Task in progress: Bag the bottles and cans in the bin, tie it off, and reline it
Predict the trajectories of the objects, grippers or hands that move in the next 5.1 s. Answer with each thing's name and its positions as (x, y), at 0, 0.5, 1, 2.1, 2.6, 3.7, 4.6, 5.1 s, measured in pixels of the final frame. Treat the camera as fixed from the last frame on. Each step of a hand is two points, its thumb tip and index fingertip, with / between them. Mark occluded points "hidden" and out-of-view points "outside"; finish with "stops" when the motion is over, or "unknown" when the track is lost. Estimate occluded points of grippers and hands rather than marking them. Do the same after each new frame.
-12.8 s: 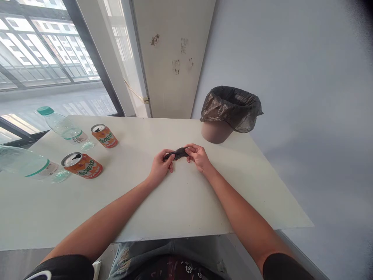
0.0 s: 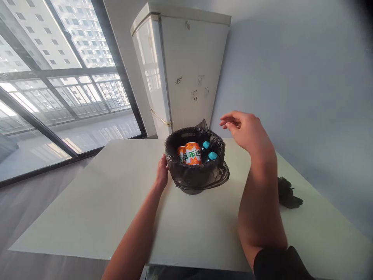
black plastic bag with handles: (197, 165) (193, 158) (195, 138) (195, 142) (194, 136) (203, 143) (195, 147) (199, 147)
right hand: (225, 123)/(219, 121) (201, 137)/(205, 139) (258, 101)/(256, 113) (229, 143)/(229, 142) (226, 111)/(213, 114) (196, 125)/(199, 123) (193, 124)/(200, 127) (200, 133)/(207, 114)

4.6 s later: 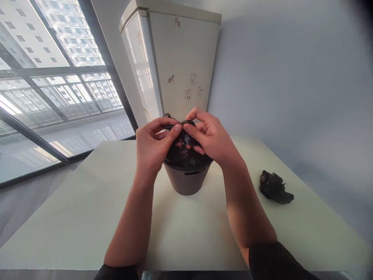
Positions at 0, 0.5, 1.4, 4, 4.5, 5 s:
mauve plastic bin: (188, 171) (188, 171) (188, 171) hidden hidden (189, 159)
black plastic bag with handles: (185, 148) (190, 148) (187, 148) (260, 153) (267, 155) (257, 155)
left hand: (186, 128)/(178, 126) (185, 134)/(190, 135) (167, 129)/(172, 128) unknown
right hand: (182, 124)/(190, 126) (190, 132)/(197, 112) (198, 133)/(204, 141) (295, 140)/(292, 148) (288, 154)/(290, 153) (265, 202)/(266, 202)

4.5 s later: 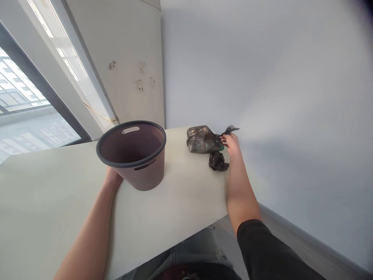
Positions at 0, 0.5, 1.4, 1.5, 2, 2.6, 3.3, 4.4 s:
black plastic bag with handles: (205, 140) (196, 150) stops
black plastic bin liner: (218, 162) (213, 169) (146, 102) (140, 115) (151, 111) (123, 137) (113, 106) (120, 115)
right hand: (224, 137)/(224, 136) (212, 177)/(213, 176) (165, 106)/(173, 106) (160, 111)/(168, 110) (156, 115)/(169, 111) (151, 139)/(142, 128) (141, 126)/(144, 98) (169, 113)/(169, 110)

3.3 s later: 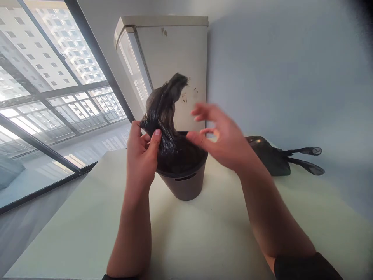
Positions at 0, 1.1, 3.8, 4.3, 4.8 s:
black plastic bin liner: (165, 121) (170, 130) (172, 185) (159, 172) (163, 167)
left hand: (165, 129)/(157, 128) (117, 122)/(129, 128) (77, 181)/outside (129, 152)/(128, 128) (126, 152)/(136, 146)
right hand: (187, 139)/(191, 111) (215, 124)/(215, 120) (169, 151)/(161, 142) unknown

